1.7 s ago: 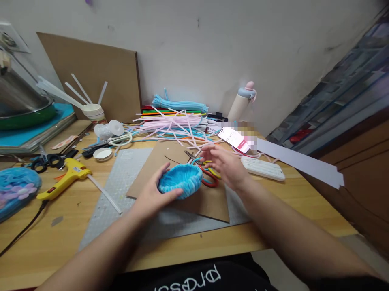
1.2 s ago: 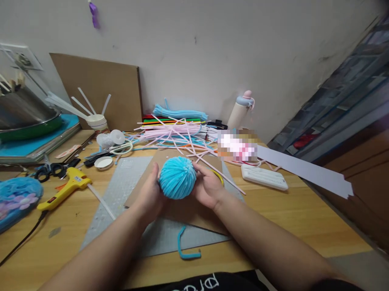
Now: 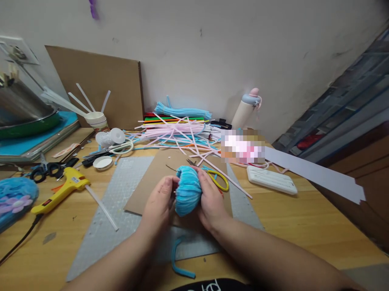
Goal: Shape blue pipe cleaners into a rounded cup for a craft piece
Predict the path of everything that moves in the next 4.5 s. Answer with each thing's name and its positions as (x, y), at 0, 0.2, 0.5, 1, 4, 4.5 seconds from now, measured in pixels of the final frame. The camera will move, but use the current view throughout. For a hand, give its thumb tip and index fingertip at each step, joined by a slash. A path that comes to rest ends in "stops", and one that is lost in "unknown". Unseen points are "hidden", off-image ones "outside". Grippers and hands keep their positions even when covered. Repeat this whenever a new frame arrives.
blue pipe cleaner cup: (188, 191) (181, 195) (178, 193) (178, 189) (176, 199) (178, 196)
left hand: (173, 177)/(183, 181) (173, 174)/(181, 176) (162, 171)/(172, 176) (165, 173)/(173, 172) (159, 176)/(167, 188) unknown
right hand: (198, 172)/(190, 169) (194, 175)/(186, 172) (192, 175)/(187, 175) (186, 182)/(187, 171) (191, 183)/(189, 172) (179, 191)/(185, 172)

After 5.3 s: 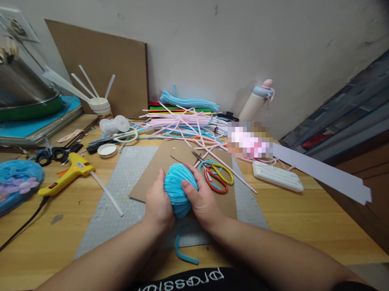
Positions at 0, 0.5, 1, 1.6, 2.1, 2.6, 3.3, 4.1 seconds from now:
left hand: (163, 171)/(169, 174) (168, 162)/(185, 167) (156, 167)/(159, 167) (159, 166)/(171, 173) (165, 163)/(172, 170) (157, 164)/(170, 168) (160, 166)/(172, 168) (163, 164)/(174, 171)
right hand: (182, 181)/(184, 165) (184, 181)/(188, 162) (178, 192)/(188, 161) (178, 189)/(180, 167) (176, 202)/(179, 167) (180, 191)/(185, 162) (173, 199)/(181, 166) (172, 205)/(179, 167)

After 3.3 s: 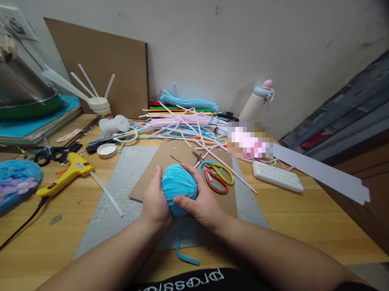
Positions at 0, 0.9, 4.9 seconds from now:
right hand: (173, 199)/(181, 166) (173, 205)/(180, 167) (174, 210)/(179, 167)

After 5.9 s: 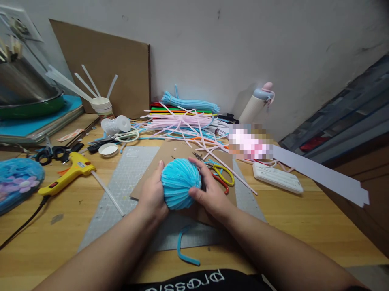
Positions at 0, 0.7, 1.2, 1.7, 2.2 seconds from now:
blue pipe cleaner cup: (181, 184) (185, 190) (188, 194) (192, 185) (200, 199)
left hand: (166, 161)/(179, 164) (177, 169)/(186, 171) (183, 173)/(193, 174) (172, 165)/(182, 169) (175, 166)/(174, 163)
right hand: (186, 192)/(188, 160) (197, 164)/(188, 171) (199, 163)/(180, 174) (210, 158)/(192, 170) (204, 188)/(203, 192)

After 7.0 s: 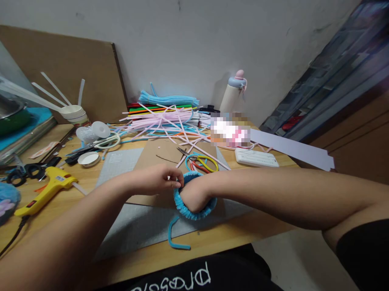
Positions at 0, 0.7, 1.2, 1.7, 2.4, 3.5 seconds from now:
left hand: (179, 186)/(181, 189) (177, 192)/(181, 191) (174, 195)/(180, 193) (181, 179)/(186, 176) (172, 184)/(177, 192) (166, 184)/(177, 191)

